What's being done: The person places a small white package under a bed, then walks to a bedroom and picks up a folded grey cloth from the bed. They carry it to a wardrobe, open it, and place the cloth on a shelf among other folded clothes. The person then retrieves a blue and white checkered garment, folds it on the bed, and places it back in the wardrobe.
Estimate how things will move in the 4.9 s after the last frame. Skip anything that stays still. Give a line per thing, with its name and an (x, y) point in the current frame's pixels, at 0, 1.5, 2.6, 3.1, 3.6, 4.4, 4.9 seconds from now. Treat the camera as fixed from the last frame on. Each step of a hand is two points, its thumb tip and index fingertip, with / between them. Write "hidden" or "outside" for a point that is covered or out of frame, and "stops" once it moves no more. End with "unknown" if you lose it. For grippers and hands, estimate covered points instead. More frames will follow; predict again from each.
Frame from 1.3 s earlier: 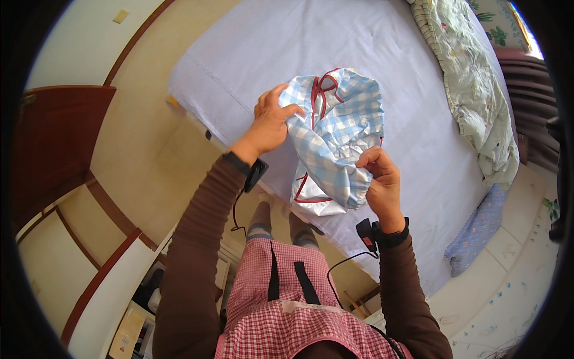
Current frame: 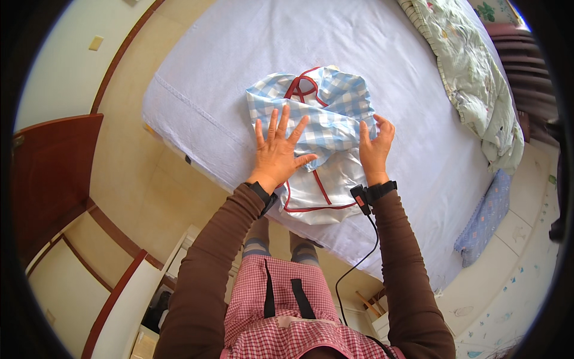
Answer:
blue and white checkered garment: (316, 139) (311, 140) (314, 146) (315, 144) (317, 126) (310, 110) (306, 112)
left hand: (314, 156)/(306, 118) (298, 154)/(287, 124) (293, 222)/(284, 209) (287, 224)/(289, 210) (256, 161)/(259, 158) (294, 107)/(280, 83) (256, 97)/(248, 93)
right hand: (360, 125)/(371, 116) (359, 128)/(367, 119) (374, 184)/(378, 176) (377, 208)/(372, 195) (388, 118)/(390, 120) (335, 91)/(343, 70) (333, 99)/(344, 77)

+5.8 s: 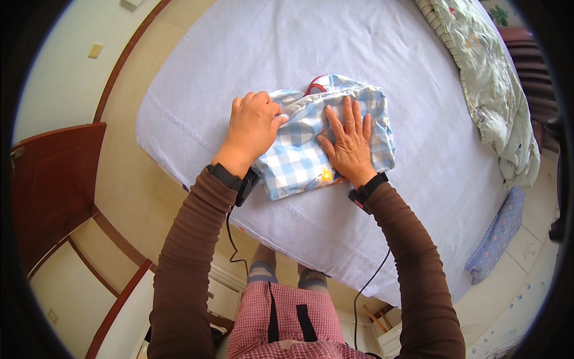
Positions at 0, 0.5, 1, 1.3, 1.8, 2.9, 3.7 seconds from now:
blue and white checkered garment: (318, 136) (317, 136) (330, 135) (334, 141) (337, 158) (344, 202) (323, 202)
left hand: (280, 116)/(277, 114) (279, 104)/(272, 89) (325, 102)/(311, 90) (319, 95)/(318, 102) (311, 121)/(305, 116) (293, 208)/(306, 197) (323, 225)/(331, 184)
right hand: (319, 139)/(326, 108) (328, 119)/(341, 91) (350, 173)/(343, 175) (347, 163)/(345, 164) (365, 178)/(386, 160) (379, 223)/(381, 225) (355, 191)/(368, 180)

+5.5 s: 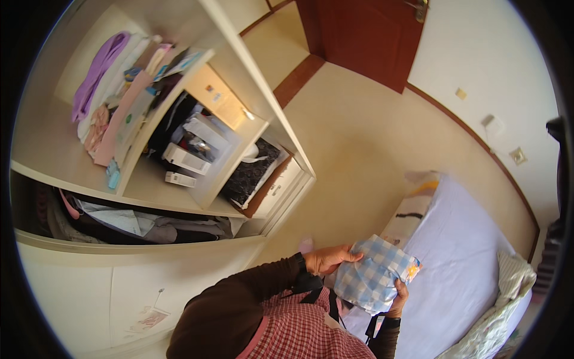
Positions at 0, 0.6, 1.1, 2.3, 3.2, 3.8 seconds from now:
blue and white checkered garment: (375, 273) (301, 219) (309, 184) (246, 173) (286, 191) (246, 77)
left hand: (365, 258)/(372, 245) (270, 196)/(285, 189) (263, 178)/(258, 160) (221, 173)/(239, 160) (259, 172)/(263, 159) (174, 84)/(171, 79)
right hand: (398, 282)/(392, 270) (331, 222)/(324, 203) (341, 169)/(328, 166) (261, 189)/(283, 154) (295, 187)/(296, 177) (259, 76)/(268, 56)

